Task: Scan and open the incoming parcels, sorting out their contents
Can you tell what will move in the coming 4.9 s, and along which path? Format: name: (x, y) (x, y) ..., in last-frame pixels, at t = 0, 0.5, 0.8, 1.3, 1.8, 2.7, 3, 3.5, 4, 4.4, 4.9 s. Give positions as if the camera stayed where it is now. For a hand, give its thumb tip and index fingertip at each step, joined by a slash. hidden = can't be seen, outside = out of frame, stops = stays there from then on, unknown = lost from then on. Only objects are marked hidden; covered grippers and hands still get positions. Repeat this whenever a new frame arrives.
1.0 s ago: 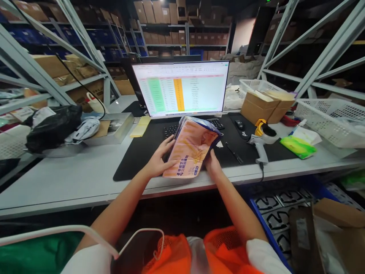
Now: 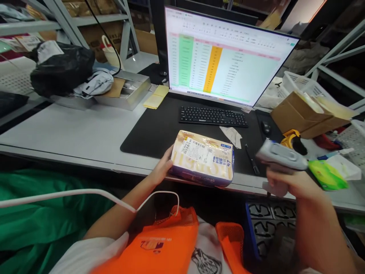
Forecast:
blue and cream printed carton: (202, 158) (203, 159) (202, 159) (202, 159) (201, 161) (204, 128) (205, 126) (209, 126) (208, 125) (207, 126) (204, 130)
grey handheld barcode scanner: (281, 160) (264, 147) (279, 156) stops
black utility knife: (252, 160) (252, 160) (252, 160) (252, 160) (252, 160) (248, 150) (252, 148) (234, 149) (228, 146) (249, 136) (242, 132)
left hand: (169, 159)/(176, 143) (172, 164)/(174, 145) (170, 168)/(175, 154) (167, 169)/(170, 154) (172, 171)/(167, 158) (209, 130)/(206, 124) (224, 143)/(212, 126) (221, 142)/(217, 127) (215, 143)/(214, 128) (214, 143)/(211, 128) (182, 109)/(178, 100)
right hand: (264, 170)/(260, 167) (257, 150)/(261, 152) (275, 154)/(277, 161) (229, 126)/(232, 122) (230, 146)/(225, 144) (246, 153)/(249, 153) (251, 152)/(249, 150) (229, 152)/(229, 148) (226, 147)/(222, 143) (246, 138)/(243, 137) (230, 137)/(230, 129)

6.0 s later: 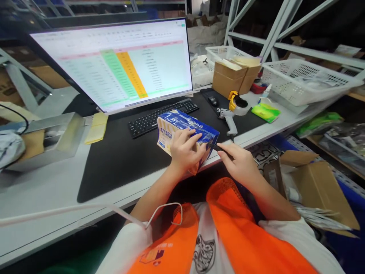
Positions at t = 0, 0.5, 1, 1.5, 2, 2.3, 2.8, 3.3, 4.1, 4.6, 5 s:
blue and cream printed carton: (187, 137) (191, 136) (189, 143) (164, 151) (159, 152) (163, 152) (160, 154) (158, 147) (152, 151) (151, 149) (149, 152)
black utility knife: (219, 148) (221, 148) (222, 141) (169, 168) (180, 113) (191, 116) (208, 120) (208, 120) (208, 120) (208, 120) (203, 119)
left hand: (202, 142)/(202, 136) (206, 143)/(206, 138) (187, 158)/(193, 151) (163, 177)/(149, 164) (145, 178)/(136, 172) (138, 169)/(129, 169) (169, 138)/(166, 127) (147, 120)/(156, 117) (133, 146)/(136, 149) (131, 141)/(133, 147) (135, 140)/(138, 123)
right hand: (219, 152)/(215, 146) (222, 150)/(216, 144) (230, 144)/(223, 138) (176, 167)/(171, 161) (182, 112)/(182, 111) (196, 112)/(200, 114) (179, 132)/(174, 117) (181, 130)/(171, 122) (146, 138)/(150, 137) (151, 136)/(150, 129) (207, 120)/(207, 117)

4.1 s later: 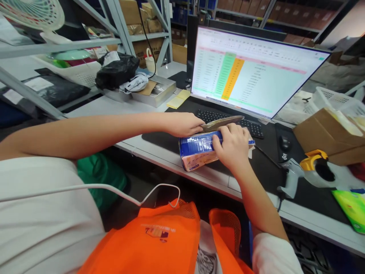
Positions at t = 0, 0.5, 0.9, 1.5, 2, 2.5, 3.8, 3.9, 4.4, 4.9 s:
blue and cream printed carton: (210, 145) (211, 144) (207, 144) (211, 149) (238, 167) (243, 171) (231, 155) (234, 157) (230, 161) (233, 168)
black utility knife: (268, 157) (268, 157) (263, 151) (267, 162) (273, 184) (293, 216) (271, 195) stops
pale blue product box: hidden hidden hidden hidden hidden (248, 148) (248, 148) (248, 148) (242, 147) (242, 170)
left hand: (203, 132)/(201, 134) (205, 128)/(201, 132) (208, 129)/(216, 118) (225, 127)/(213, 136) (276, 141)/(244, 148) (260, 135)/(238, 146) (234, 133)/(232, 116) (233, 133)/(232, 115) (208, 118)/(209, 121) (194, 129)/(197, 125)
right hand: (215, 134)/(217, 134) (221, 135)/(222, 129) (267, 157)/(268, 153) unknown

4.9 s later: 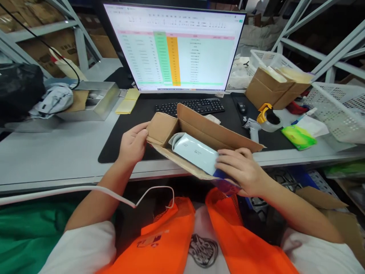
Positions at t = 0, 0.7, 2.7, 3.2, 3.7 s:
blue and cream printed carton: (201, 151) (222, 157) hidden hidden hidden
pale blue product box: (197, 153) (234, 156) hidden hidden outside
left hand: (148, 129)/(152, 124) (173, 132)/(182, 121) unknown
right hand: (225, 179)/(218, 170) (277, 181)/(254, 174) unknown

